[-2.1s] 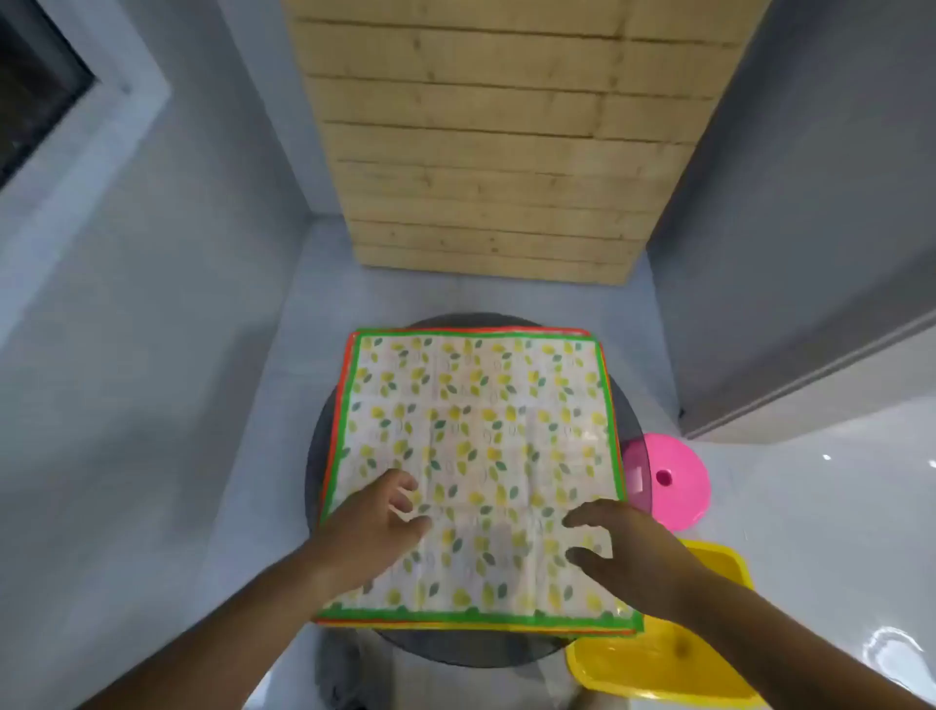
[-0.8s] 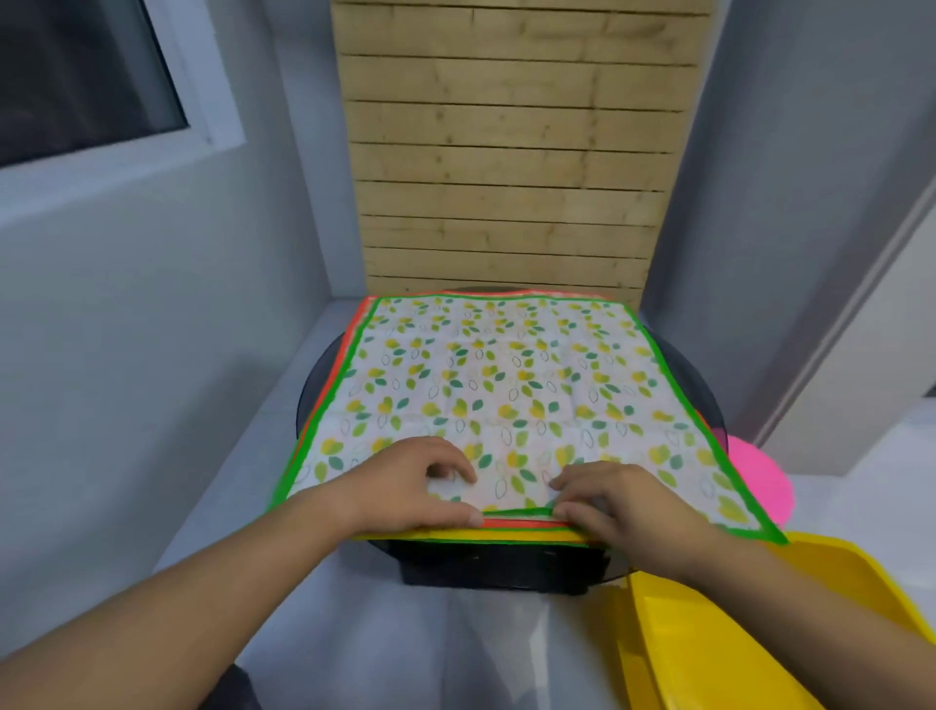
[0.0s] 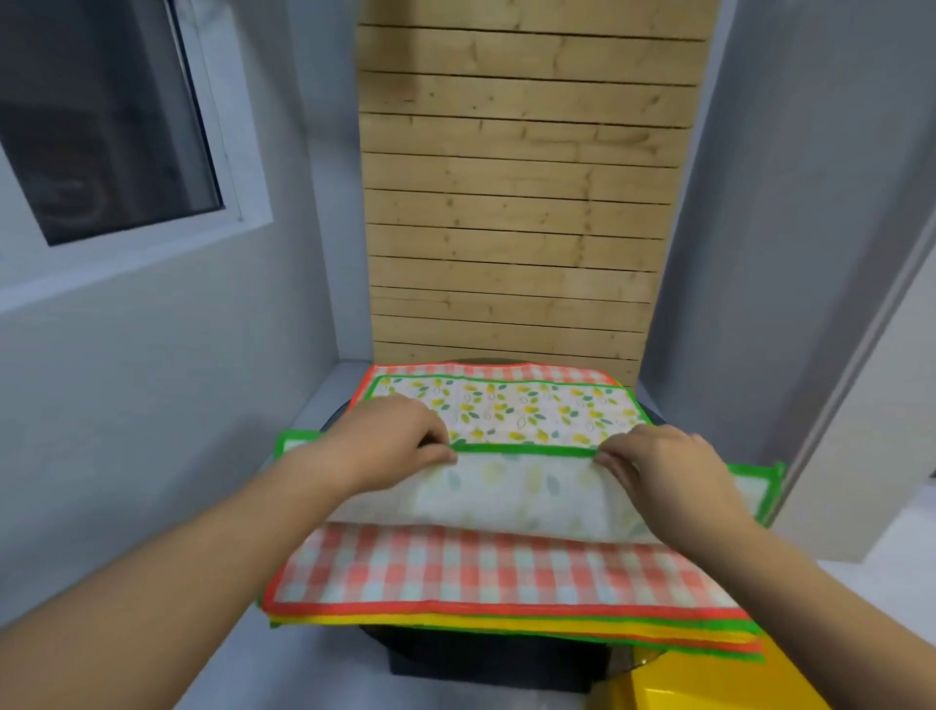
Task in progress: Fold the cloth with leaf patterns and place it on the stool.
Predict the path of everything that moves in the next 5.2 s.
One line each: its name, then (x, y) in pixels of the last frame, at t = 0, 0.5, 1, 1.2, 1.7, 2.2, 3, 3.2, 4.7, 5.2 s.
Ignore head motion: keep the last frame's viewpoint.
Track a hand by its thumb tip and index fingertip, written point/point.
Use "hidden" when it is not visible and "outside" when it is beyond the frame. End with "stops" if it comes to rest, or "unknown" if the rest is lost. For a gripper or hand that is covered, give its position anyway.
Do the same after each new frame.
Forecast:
leaf-patterned cloth with green trim: (515, 454) (512, 457) (504, 477) (504, 480) (498, 492) (509, 474) (513, 494) (515, 497) (516, 513) (512, 507)
left hand: (457, 450)/(436, 459) (464, 421)/(459, 424) (453, 436)/(456, 435) (453, 441)/(456, 441) (453, 443)/(453, 434) (460, 455)/(441, 427) (488, 537)/(502, 490) (488, 545)/(502, 498) (480, 542)/(470, 516) outside/(476, 638)
right hand: (600, 457)/(602, 467) (557, 429)/(562, 434) (559, 448)/(561, 449) (562, 453)/(562, 453) (518, 389)/(526, 380) (528, 356)/(535, 365) (568, 533)/(565, 537) (569, 544)/(565, 547) (569, 490)/(567, 471) outside/(560, 661)

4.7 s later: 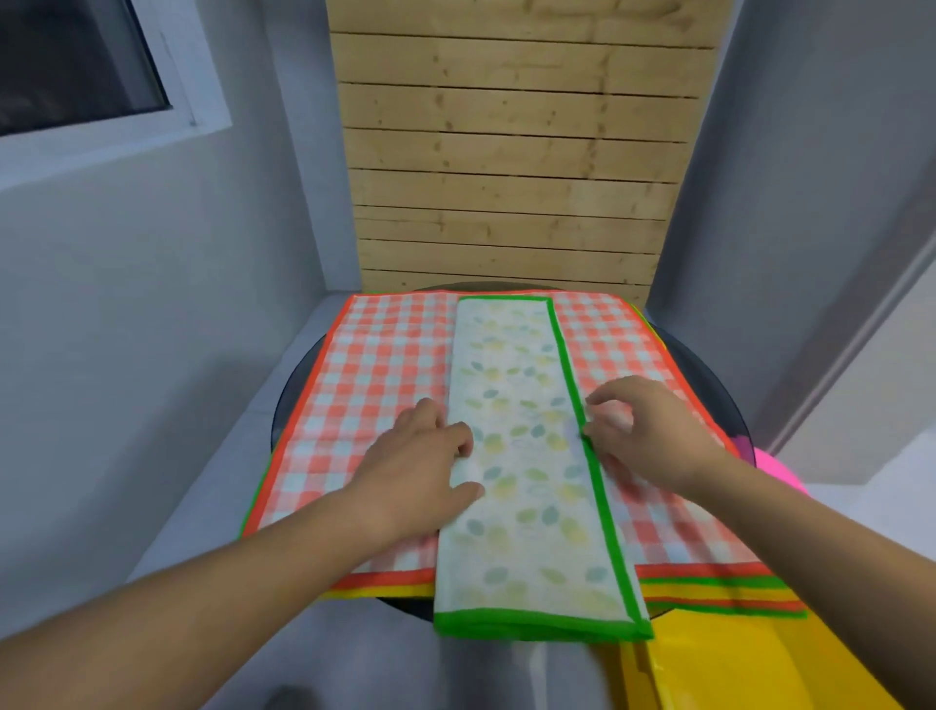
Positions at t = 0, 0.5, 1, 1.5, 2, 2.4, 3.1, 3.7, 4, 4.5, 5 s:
leaf-patterned cloth with green trim: (521, 447) (519, 453) (521, 459) (521, 428) (524, 377) (514, 375) (505, 375) (509, 373) (508, 368) (519, 389) (515, 378)
left hand: (483, 482)/(471, 454) (491, 677)/(482, 590) (492, 671)/(479, 609) (492, 519)/(491, 528) (491, 290)/(486, 304) (480, 406)/(464, 372) (493, 435)/(480, 401) (493, 462)/(488, 427) (481, 443)/(483, 430) (461, 376)/(473, 387) (459, 407)/(453, 386)
right hand: (585, 423)/(583, 402) (575, 672)/(579, 613) (572, 666)/(583, 622) (585, 586)/(591, 541) (577, 414)/(572, 398) (562, 408)/(567, 383) (521, 445)/(543, 399) (558, 460)/(554, 446) (570, 437)/(558, 443) (590, 438)/(580, 407) (568, 399)/(566, 386)

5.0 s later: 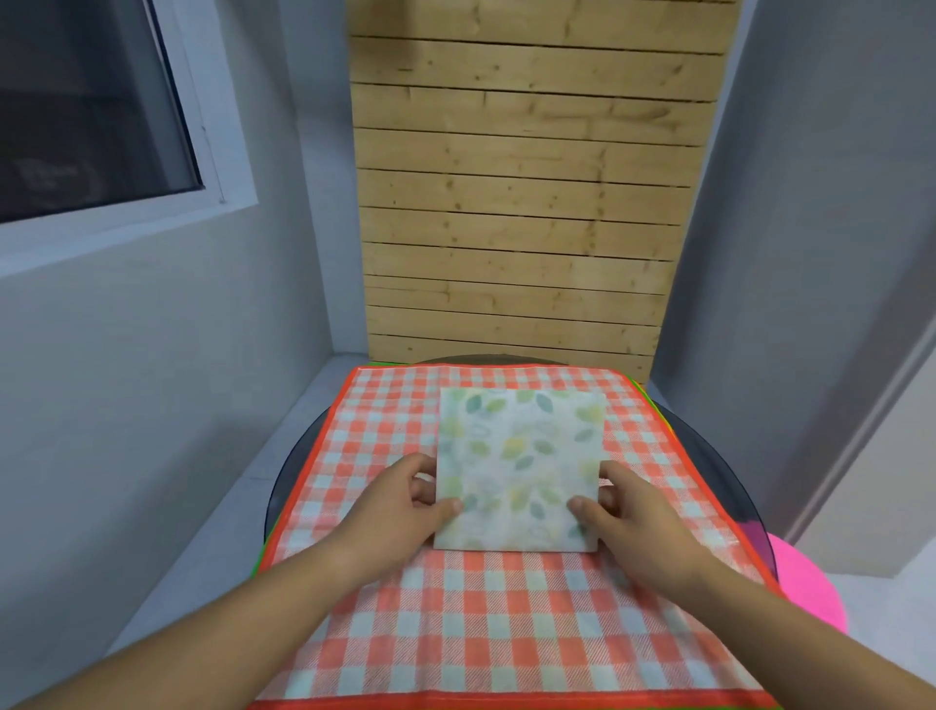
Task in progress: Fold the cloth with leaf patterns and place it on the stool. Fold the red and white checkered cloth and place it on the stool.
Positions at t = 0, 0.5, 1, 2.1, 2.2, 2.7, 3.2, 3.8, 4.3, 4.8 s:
leaf-patterned cloth with green trim: (519, 468) (506, 489) (505, 488) (515, 489) (519, 487) (680, 483) outside (792, 570) (782, 577) (809, 592)
left hand: (462, 499)/(455, 474) (466, 507)/(453, 464) (498, 512)/(481, 457) (473, 485)/(456, 455) (474, 484)/(459, 456) (614, 479)/(595, 433) outside/(892, 526) (785, 590)/(727, 533) (787, 594)/(724, 539) outside/(910, 561)
right hand: (575, 494)/(572, 478) (554, 510)/(554, 481) (519, 524)/(517, 470) (562, 484)/(564, 465) (566, 483)/(564, 463) (746, 482)/(742, 450) outside (828, 583)/(829, 557) (820, 585)/(822, 564) outside

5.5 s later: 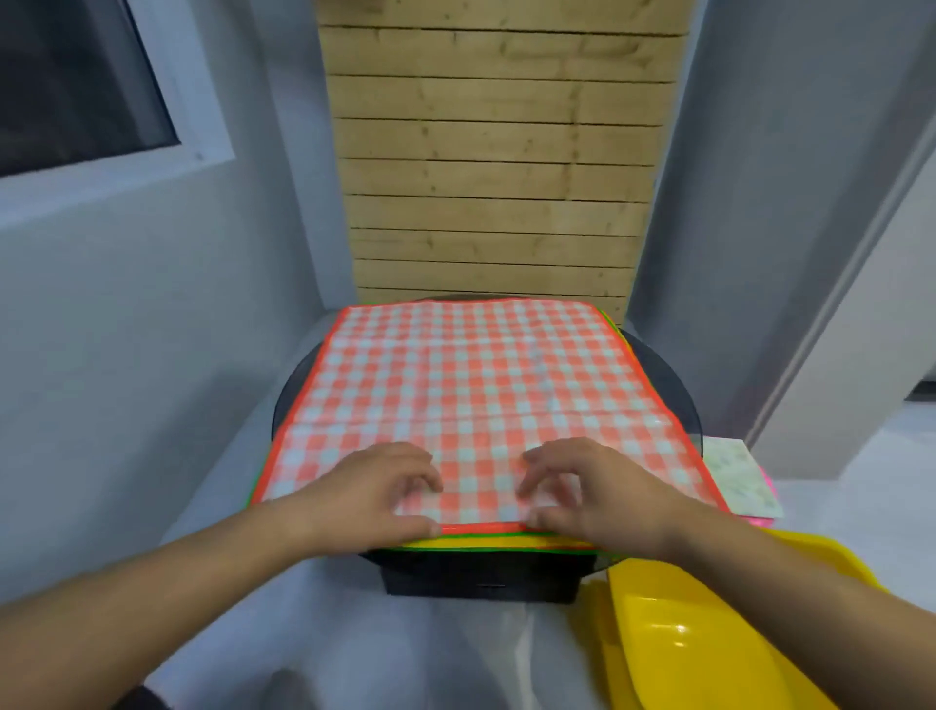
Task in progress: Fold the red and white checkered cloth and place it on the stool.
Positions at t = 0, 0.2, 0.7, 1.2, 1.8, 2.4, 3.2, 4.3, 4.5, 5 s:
red and white checkered cloth: (480, 403) (480, 403) (486, 407) (483, 398) (479, 394) (477, 398) (485, 393) (493, 456) (497, 451) (506, 443)
left hand: (440, 530)/(444, 494) (424, 550)/(434, 497) (421, 517)/(424, 502) (401, 461)/(401, 469) (412, 344)/(409, 360) (417, 354)/(418, 351) (450, 445)/(448, 450) (460, 447)/(473, 406) (461, 449)/(470, 401) (469, 387)/(460, 315)
right hand: (527, 514)/(527, 494) (515, 542)/(511, 507) (513, 521)/(506, 516) (518, 461)/(520, 476) (497, 341)/(496, 354) (489, 354)/(499, 356) (505, 442)/(510, 448) (498, 336)/(504, 326) (504, 311)/(502, 317) (521, 364)/(526, 369)

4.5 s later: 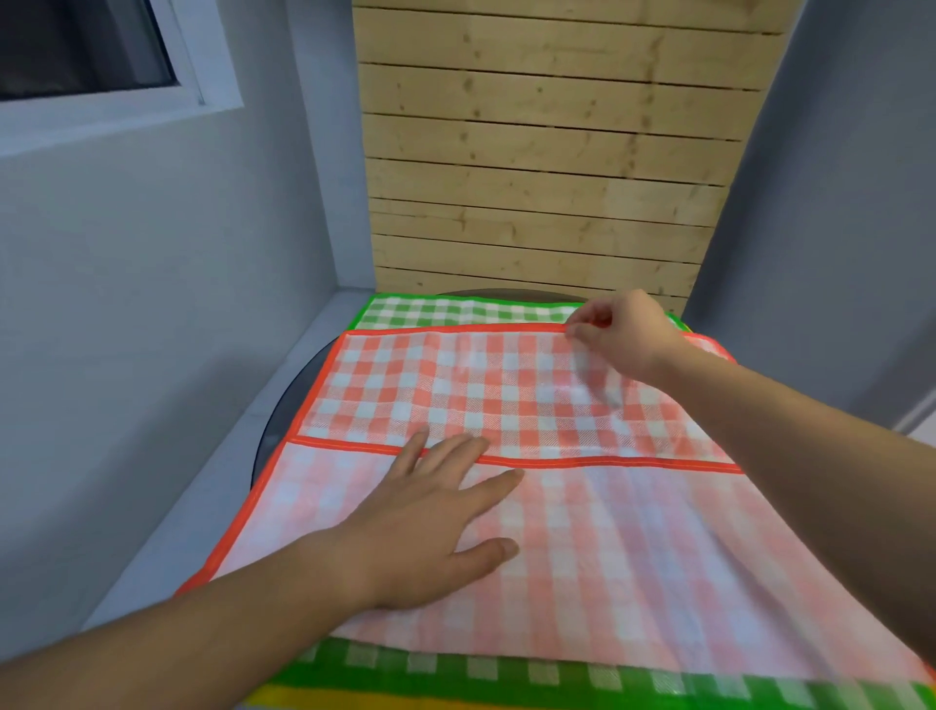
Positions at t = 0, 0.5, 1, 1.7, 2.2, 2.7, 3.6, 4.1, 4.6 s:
red and white checkered cloth: (534, 483) (576, 531) (555, 558) (554, 550) (490, 520) (569, 516) (582, 563) (582, 558) (590, 462)
left hand: (516, 538)/(528, 460) (559, 488)/(546, 360) (532, 668)/(557, 569) (498, 496)/(500, 469) (445, 447)/(431, 451) (502, 526)/(517, 458) outside outside (549, 519)/(563, 478)
right hand: (571, 326)/(568, 333) (635, 442)/(643, 451) (613, 672)/(606, 667) (612, 691)/(597, 650) (647, 529)/(639, 520) (625, 589)/(613, 557) outside outside (674, 503)/(681, 513)

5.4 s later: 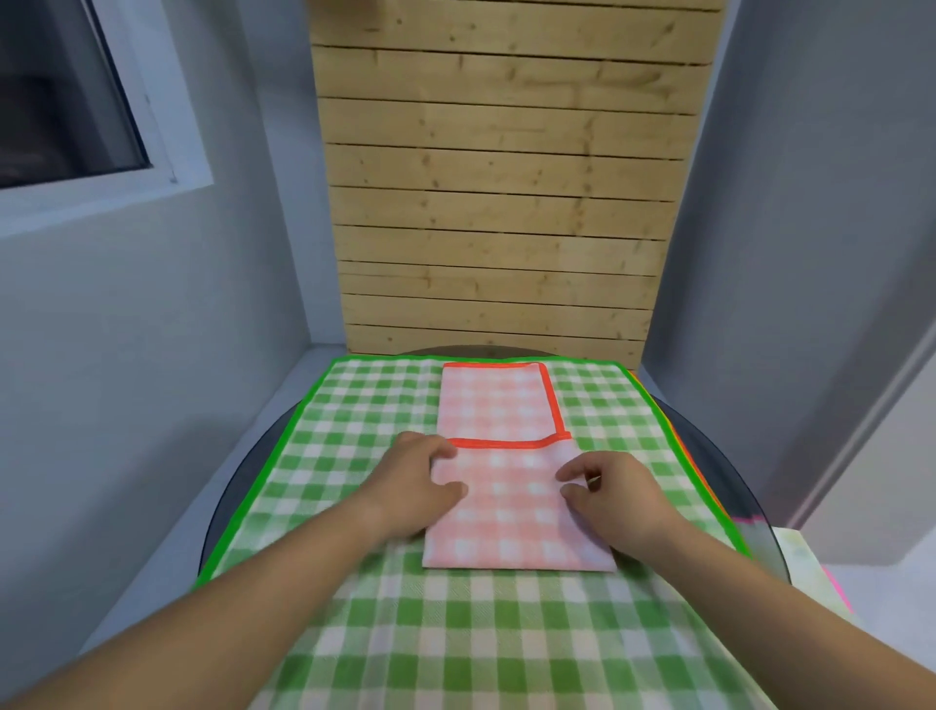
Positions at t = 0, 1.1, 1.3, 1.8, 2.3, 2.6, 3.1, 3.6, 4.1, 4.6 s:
red and white checkered cloth: (506, 466) (501, 471) (502, 473) (498, 482) (496, 528) (485, 474) (477, 485) (480, 484) (517, 488) (812, 547)
left hand: (468, 483)/(455, 447) (474, 589)/(482, 523) (470, 586)/(466, 562) (456, 567)/(463, 564) (404, 470)/(415, 476) (420, 470)/(402, 434) (427, 491)/(409, 452) (436, 481)/(414, 457) (473, 480)/(443, 438) (750, 555)/(732, 486)
right hand: (565, 484)/(556, 477) (564, 569)/(569, 541) (562, 586)/(570, 571) (575, 576)/(570, 563) (603, 524)/(598, 544) (559, 408)/(550, 428) (529, 494)/(530, 468) (528, 490)/(541, 461) (581, 484)/(573, 458) (910, 550)/(895, 501)

